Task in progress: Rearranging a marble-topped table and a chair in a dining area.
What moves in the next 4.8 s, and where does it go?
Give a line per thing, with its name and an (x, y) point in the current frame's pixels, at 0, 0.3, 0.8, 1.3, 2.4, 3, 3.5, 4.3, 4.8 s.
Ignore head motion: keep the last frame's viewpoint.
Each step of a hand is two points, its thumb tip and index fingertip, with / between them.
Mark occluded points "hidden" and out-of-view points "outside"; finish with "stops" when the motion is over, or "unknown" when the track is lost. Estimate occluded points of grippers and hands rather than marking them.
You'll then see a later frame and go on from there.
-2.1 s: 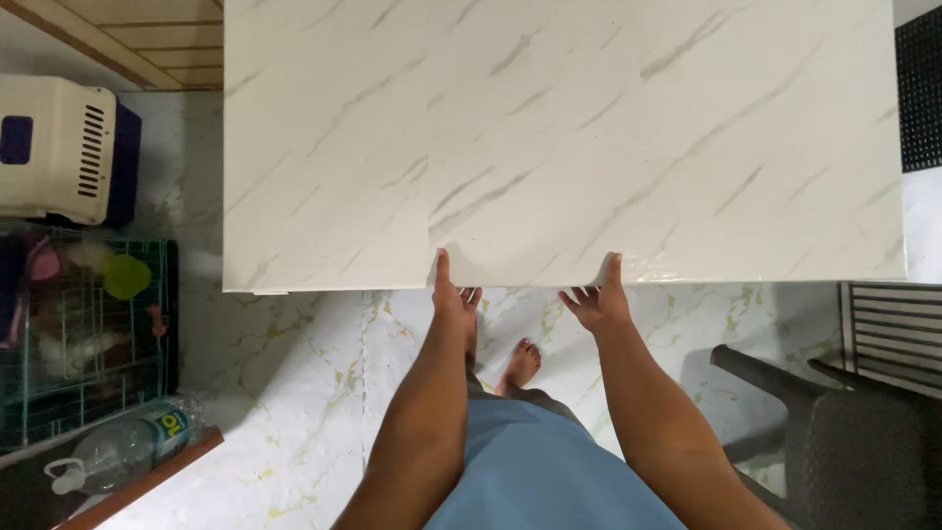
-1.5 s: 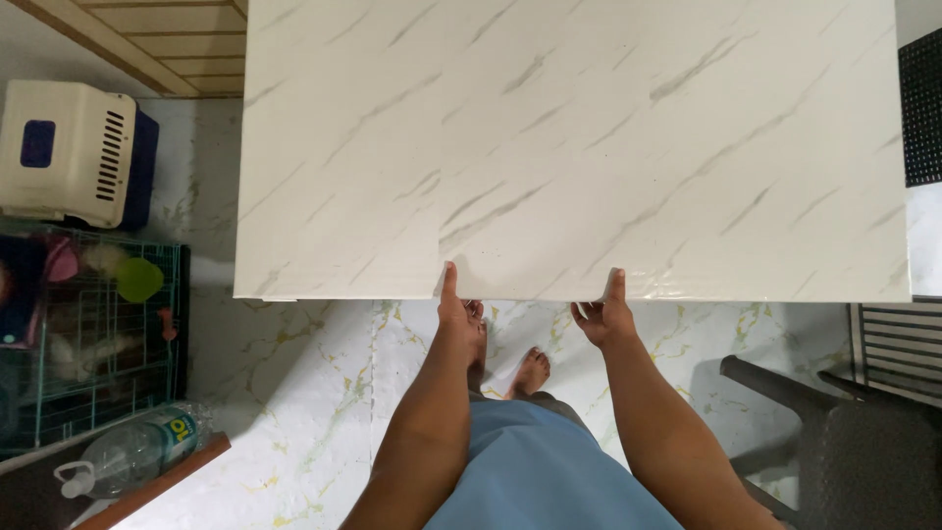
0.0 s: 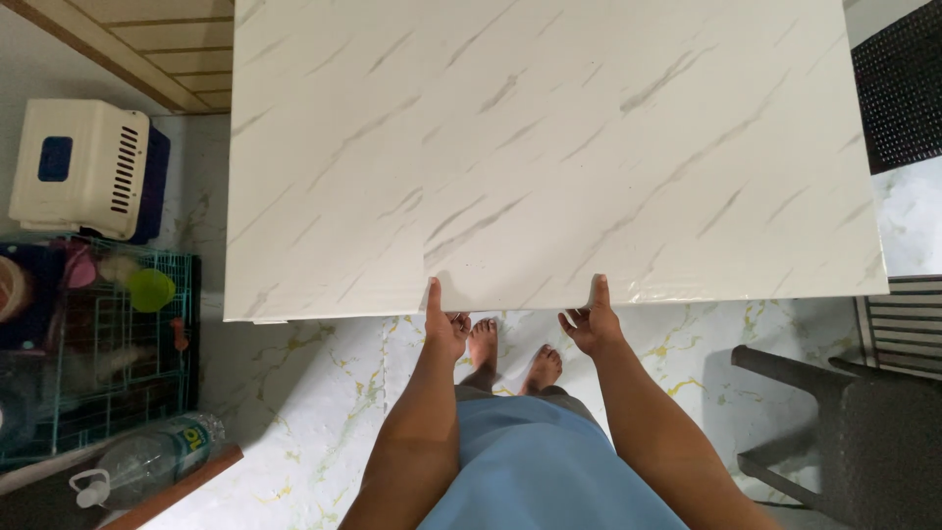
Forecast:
white marble-topped table: (548, 138) (540, 149) (528, 168) (517, 193) (507, 243) (486, 267) (475, 296) (472, 335) (469, 359)
left hand: (431, 280)/(453, 291) (423, 292)/(444, 300) (414, 313)/(436, 321) (404, 337)/(429, 346) (394, 377)/(420, 380) (377, 407)/(403, 408) (360, 441)/(386, 444) (356, 475)/(383, 482) (353, 498)/(380, 502)
right hand: (603, 277)/(586, 286) (594, 289)/(576, 296) (586, 310)/(570, 314) (577, 332)/(561, 334) (569, 370)/(551, 377) (553, 404)/(539, 408) (539, 444)/(523, 440) (536, 486)/(518, 480) (535, 506)/(516, 500)

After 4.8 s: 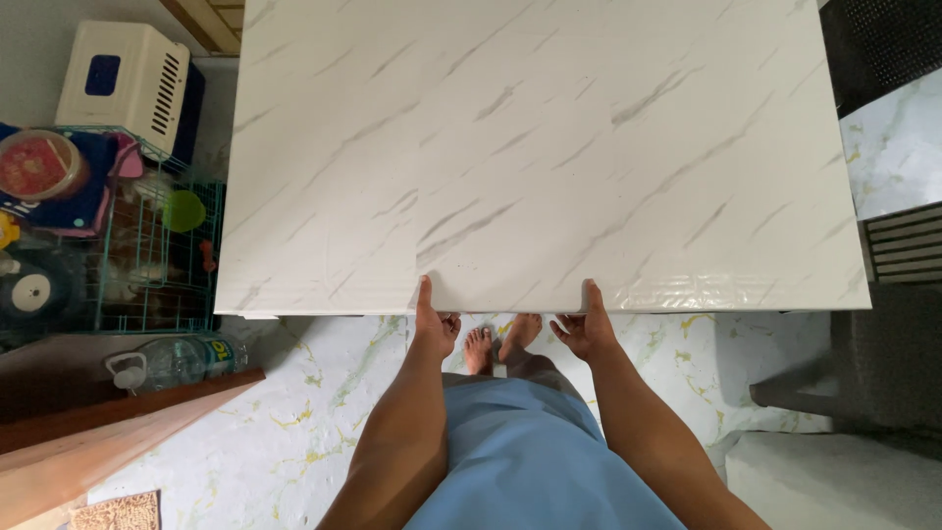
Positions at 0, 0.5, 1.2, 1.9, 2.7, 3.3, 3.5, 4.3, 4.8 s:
white marble-topped table: (536, 140) (538, 153) (544, 190) (536, 215) (538, 243) (527, 268) (525, 285) (513, 323) (509, 341)
left hand: (423, 276)/(443, 294) (423, 294)/(444, 311) (426, 330)/(450, 341) (420, 361)/(447, 369) (420, 385)/(446, 389) (406, 405)/(436, 416) (400, 418)/(432, 423) (393, 455)/(418, 462) (372, 477)/(414, 478)
right hand: (592, 281)/(569, 294) (593, 298)/(572, 311) (598, 332)/(576, 345) (597, 361)/(574, 375) (598, 384)/(574, 396) (591, 402)/(566, 411) (588, 416)/(563, 421) (575, 455)/(552, 459) (573, 479)/(551, 478)

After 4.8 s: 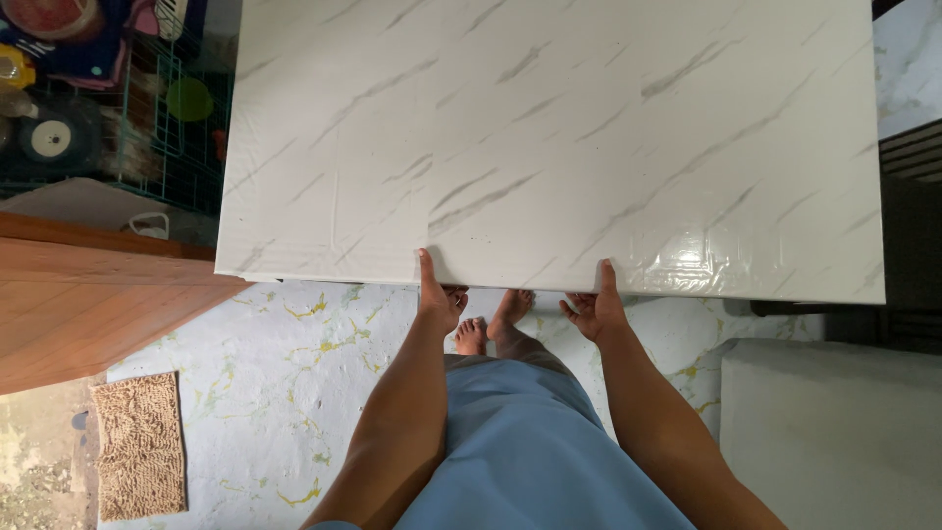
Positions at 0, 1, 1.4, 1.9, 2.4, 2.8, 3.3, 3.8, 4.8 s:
white marble-topped table: (555, 122) (551, 157) (546, 172) (544, 190) (540, 209) (539, 224) (539, 245) (536, 259) (517, 286)
left hand: (417, 250)/(452, 271) (411, 290)/(449, 306) (403, 307)/(442, 322) (400, 326)/(441, 334) (396, 355)/(434, 354) (395, 371)/(434, 369) (396, 398)/(441, 401) (392, 413)/(437, 412) (368, 446)/(410, 448)
right hand: (607, 261)/(582, 276) (602, 301)/(577, 312) (597, 319)/(571, 330) (594, 334)/(569, 341) (593, 358)/(567, 365) (590, 374)/(566, 382) (594, 400)/(570, 402) (592, 413)/(568, 413) (571, 449)/(547, 446)

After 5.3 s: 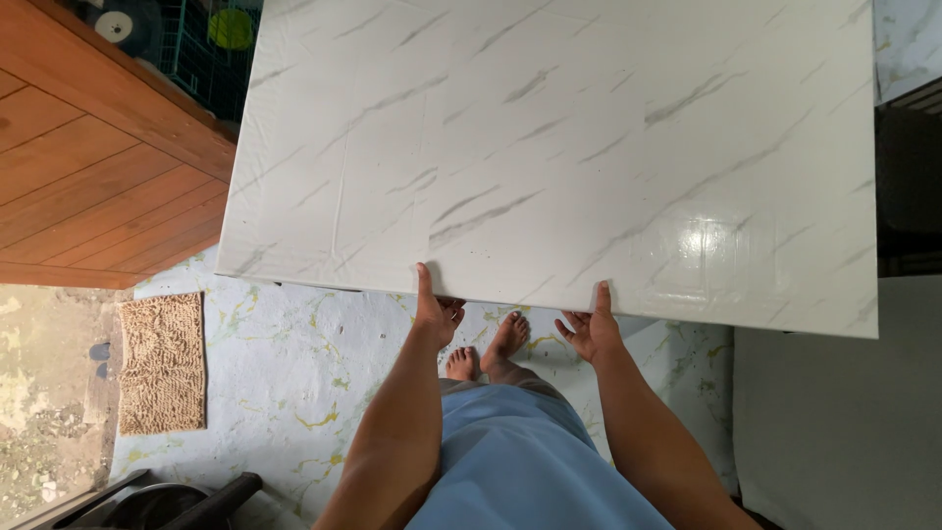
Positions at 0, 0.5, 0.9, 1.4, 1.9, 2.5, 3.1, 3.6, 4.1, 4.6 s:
white marble-topped table: (561, 135) (556, 144) (553, 152) (550, 169) (544, 181) (537, 195) (547, 184) stops
left hand: (416, 265)/(451, 286) (409, 286)/(447, 302) (405, 302)/(444, 315) (397, 325)/(436, 339) (388, 351)/(428, 361) (390, 368)/(425, 376) (528, 398)/(515, 407) (778, 508)/(737, 503) outside/(934, 440) outside
right hand: (606, 283)/(579, 296) (602, 303)/(575, 311) (598, 317)/(573, 324) (592, 339)/(567, 345) (583, 368)/(560, 369) (584, 384)/(562, 383) (713, 464)/(682, 463) outside outside outside

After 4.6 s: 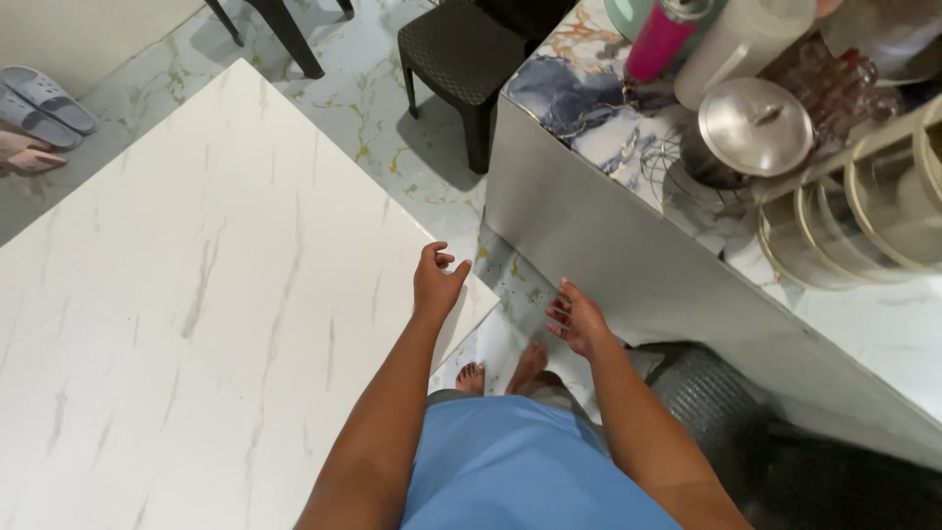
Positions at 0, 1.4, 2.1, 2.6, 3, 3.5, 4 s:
left hand: (469, 264)/(445, 246) (371, 84)/(351, 86) (248, 41)/(237, 51) (176, 16)/(179, 36) (131, 25)/(152, 50) (72, 50)/(96, 70) (21, 59)/(62, 67)
right hand: (565, 281)/(558, 291) (448, 2)/(446, 27) outside outside outside outside outside

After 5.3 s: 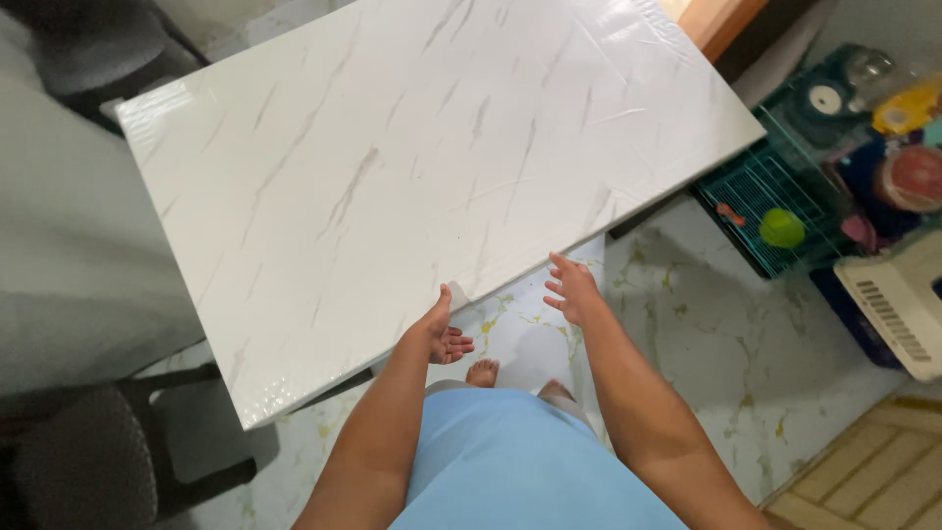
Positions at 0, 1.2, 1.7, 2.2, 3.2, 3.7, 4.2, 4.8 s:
white marble-topped table: (427, 147) (438, 125) (439, 128) (434, 125) (432, 119) (435, 112) (429, 100) (426, 84)
left hand: (442, 284)/(460, 335) (419, 281)/(438, 311) (414, 283)/(431, 326) (409, 274)/(426, 315) (404, 268)/(423, 306) (399, 257)/(419, 296) (399, 237)/(421, 276) (396, 208)/(418, 246)
right hand: (552, 256)/(559, 261) (565, 202)/(561, 222) (559, 202)/(556, 230) (553, 193)/(556, 224) (549, 185)/(550, 218) (546, 180)/(544, 211) (541, 160)/(543, 195) (536, 134)/(536, 167)

